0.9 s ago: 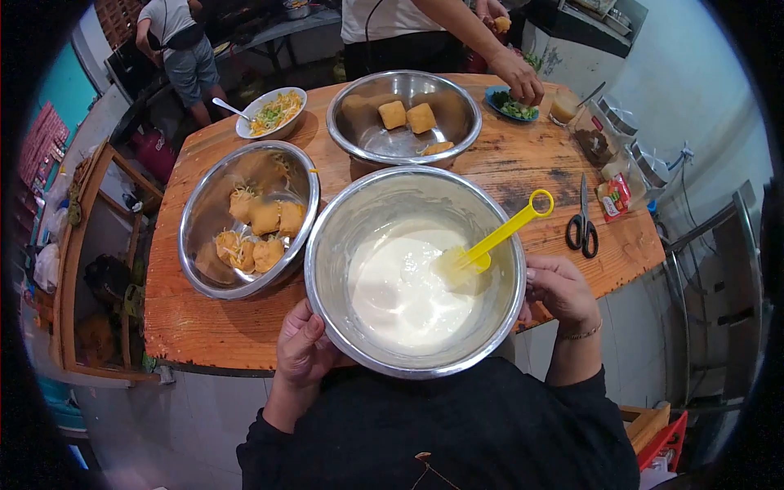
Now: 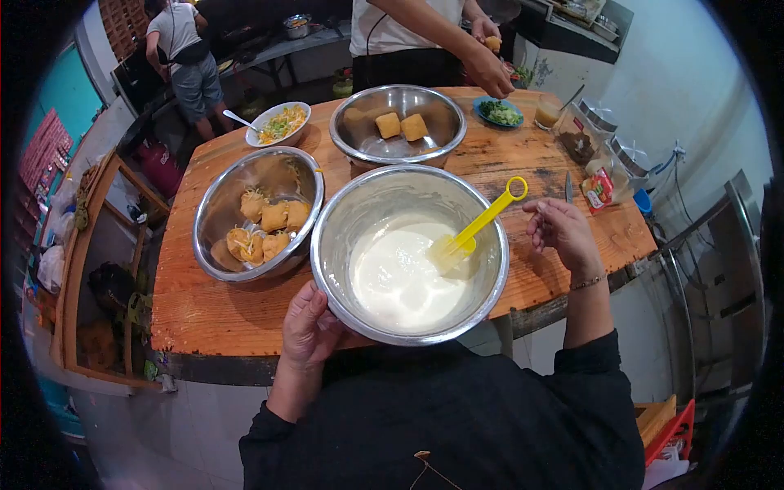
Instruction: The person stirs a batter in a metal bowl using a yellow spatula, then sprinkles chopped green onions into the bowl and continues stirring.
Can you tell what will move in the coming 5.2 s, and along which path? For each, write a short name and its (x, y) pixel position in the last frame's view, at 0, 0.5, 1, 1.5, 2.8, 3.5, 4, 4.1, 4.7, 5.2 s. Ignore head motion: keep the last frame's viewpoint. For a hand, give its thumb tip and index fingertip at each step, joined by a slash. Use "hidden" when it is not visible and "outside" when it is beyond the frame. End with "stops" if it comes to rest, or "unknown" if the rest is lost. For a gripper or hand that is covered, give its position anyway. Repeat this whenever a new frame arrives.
yellow spatula: (478, 224) (478, 224) (478, 224) (478, 224) (425, 228) (460, 216) (442, 252) (447, 278) (468, 250) (476, 249)
right hand: (537, 207)/(522, 215) (518, 232)/(505, 235) (509, 248)/(496, 246) (513, 242)/(503, 228) (454, 231)/(451, 227) (484, 215)/(477, 213) (476, 253)/(470, 247) (483, 267)/(477, 261) (498, 240)/(494, 234) (500, 233)/(497, 230)

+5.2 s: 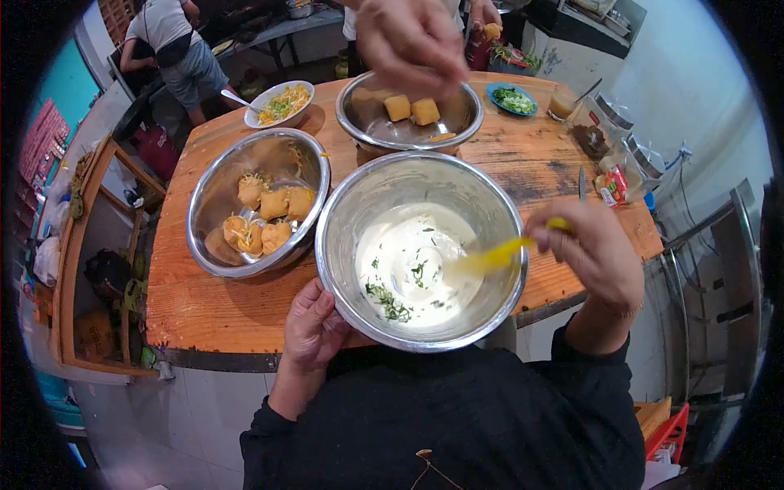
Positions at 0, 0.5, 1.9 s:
yellow spatula: (502, 252) (490, 263) (497, 212)
right hand: (527, 236)/(522, 231) (508, 240)/(503, 235) (519, 216)/(516, 210)

